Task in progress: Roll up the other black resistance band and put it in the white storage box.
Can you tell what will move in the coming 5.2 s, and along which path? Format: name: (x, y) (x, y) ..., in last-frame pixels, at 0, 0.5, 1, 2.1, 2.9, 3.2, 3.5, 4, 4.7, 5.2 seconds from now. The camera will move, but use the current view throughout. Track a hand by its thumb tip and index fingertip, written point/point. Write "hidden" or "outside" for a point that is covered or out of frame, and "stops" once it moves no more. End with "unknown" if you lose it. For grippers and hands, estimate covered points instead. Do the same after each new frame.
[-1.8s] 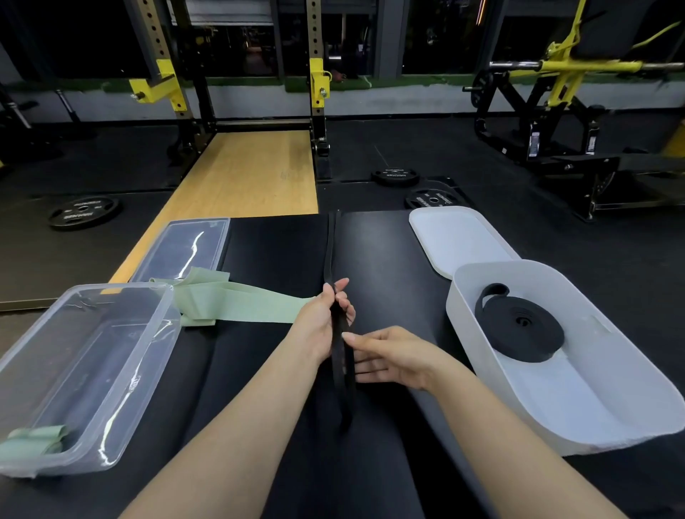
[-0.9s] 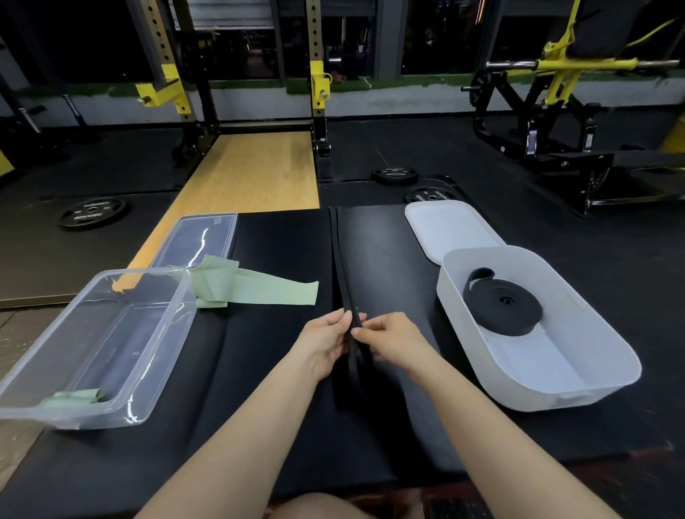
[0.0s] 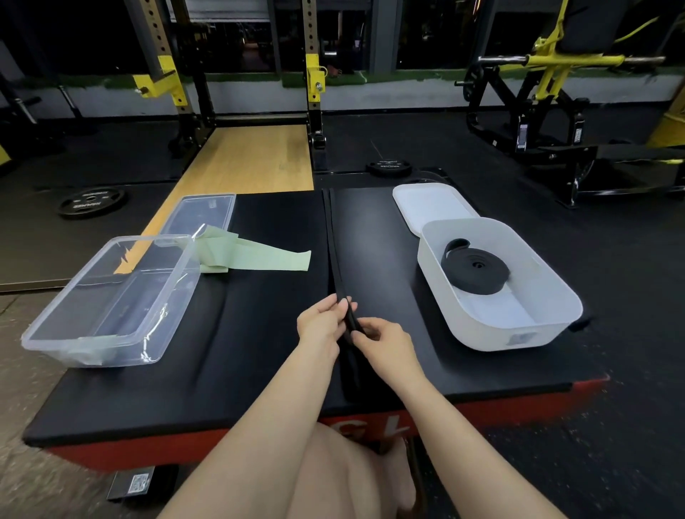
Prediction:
black resistance band: (339, 289) (337, 299) (343, 297) (350, 299) (350, 301) stops
left hand: (348, 308)/(339, 299) (345, 324)/(336, 319) (355, 349)/(342, 333) (364, 359)/(348, 339) (359, 364)/(355, 341) (357, 360)/(354, 341) (354, 354)/(352, 347) (359, 360)/(352, 359) (357, 357)/(351, 347) (356, 360)/(353, 354)
right hand: (354, 330)/(348, 320) (361, 353)/(356, 341) (360, 362)/(351, 353) (379, 374)/(366, 367) (364, 380)/(364, 363) (355, 369)/(365, 355) (357, 374)/(357, 353) (369, 382)/(356, 355) (362, 374)/(363, 360) (363, 378)/(376, 356)

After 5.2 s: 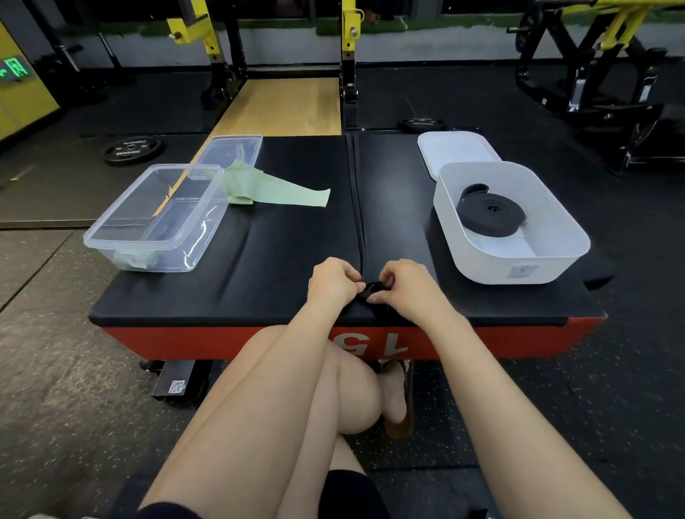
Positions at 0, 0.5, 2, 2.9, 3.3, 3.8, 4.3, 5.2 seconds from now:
right hand: (368, 297)/(382, 281) (359, 288)/(372, 276) (365, 298)/(359, 275) (355, 289)/(372, 281) (358, 295)/(360, 273) (347, 284)/(372, 271) (362, 297)/(355, 265) (362, 294)/(362, 266)

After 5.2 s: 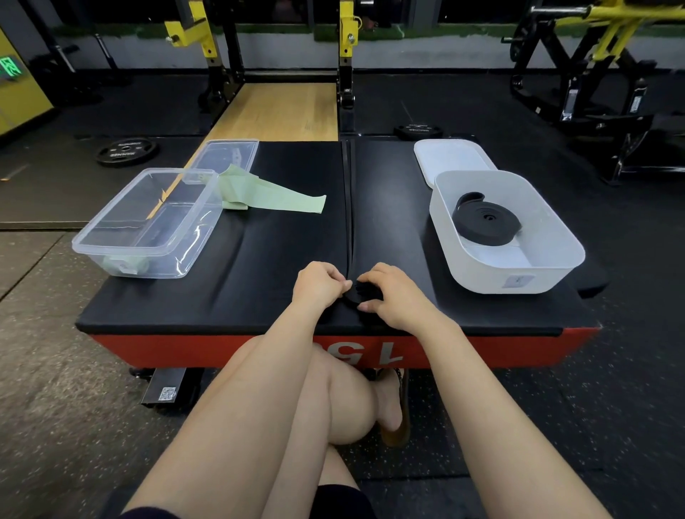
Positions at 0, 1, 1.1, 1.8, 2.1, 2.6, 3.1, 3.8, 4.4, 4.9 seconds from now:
left hand: (349, 280)/(345, 286) (349, 282)/(346, 277) (349, 280)/(346, 281) (348, 284)/(341, 286) (350, 285)/(342, 278) (352, 282)/(349, 276) (351, 282)/(349, 275) (352, 279)/(345, 276) (353, 280)/(341, 272) (354, 277)/(347, 267)
right hand: (357, 302)/(357, 274) (346, 292)/(368, 281) (348, 294)/(367, 283) (345, 298)/(366, 274) (344, 291)/(367, 278) (350, 297)/(356, 265) (343, 292)/(375, 274) (350, 295)/(358, 266) (347, 293)/(371, 267) (350, 292)/(361, 267)

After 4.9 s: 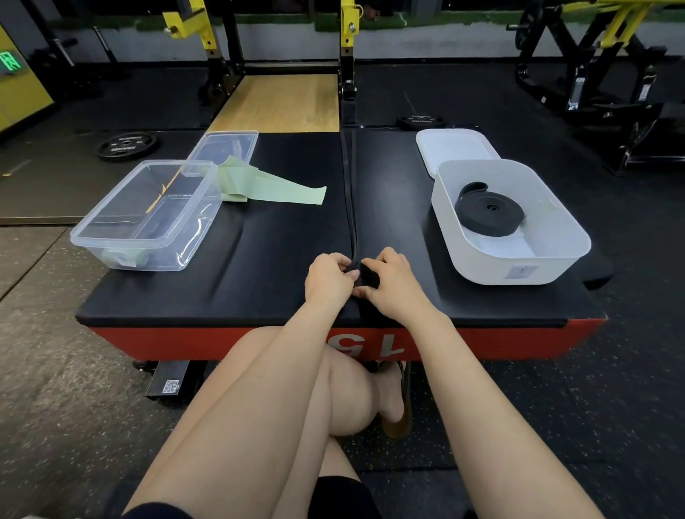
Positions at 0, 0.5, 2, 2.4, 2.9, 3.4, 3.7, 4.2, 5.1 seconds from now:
right hand: (350, 284)/(361, 258) (353, 289)/(359, 252) (342, 277)/(375, 262) (348, 286)/(363, 254) (348, 285)/(378, 258) (346, 283)/(367, 254) (352, 289)/(358, 250) (342, 287)/(374, 262) (353, 288)/(365, 249)

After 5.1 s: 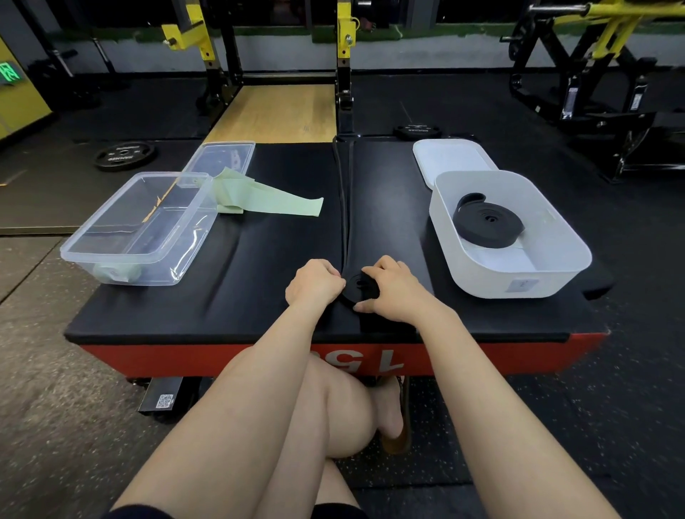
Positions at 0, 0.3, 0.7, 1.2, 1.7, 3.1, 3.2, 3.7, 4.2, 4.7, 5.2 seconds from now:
right hand: (351, 302)/(362, 262) (340, 293)/(369, 273) (347, 297)/(358, 264) (354, 304)/(353, 264) (337, 290)/(370, 271) (339, 294)/(367, 267) (340, 295)/(365, 265) (354, 305)/(353, 259) (338, 296)/(371, 267) (345, 292)/(363, 257) (352, 298)/(353, 256)

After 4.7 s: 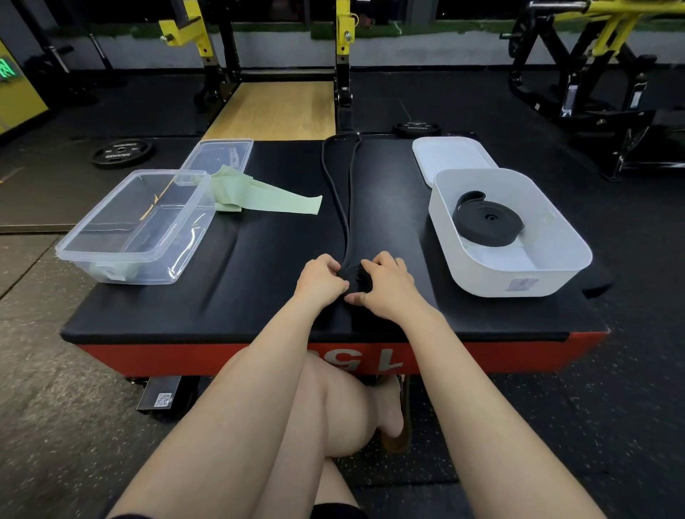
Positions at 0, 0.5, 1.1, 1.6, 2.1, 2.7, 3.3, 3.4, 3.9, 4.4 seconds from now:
right hand: (344, 292)/(362, 256) (351, 298)/(352, 255) (335, 288)/(373, 269) (342, 293)/(363, 260) (351, 301)/(359, 254) (333, 294)/(377, 268) (344, 298)/(364, 260) stops

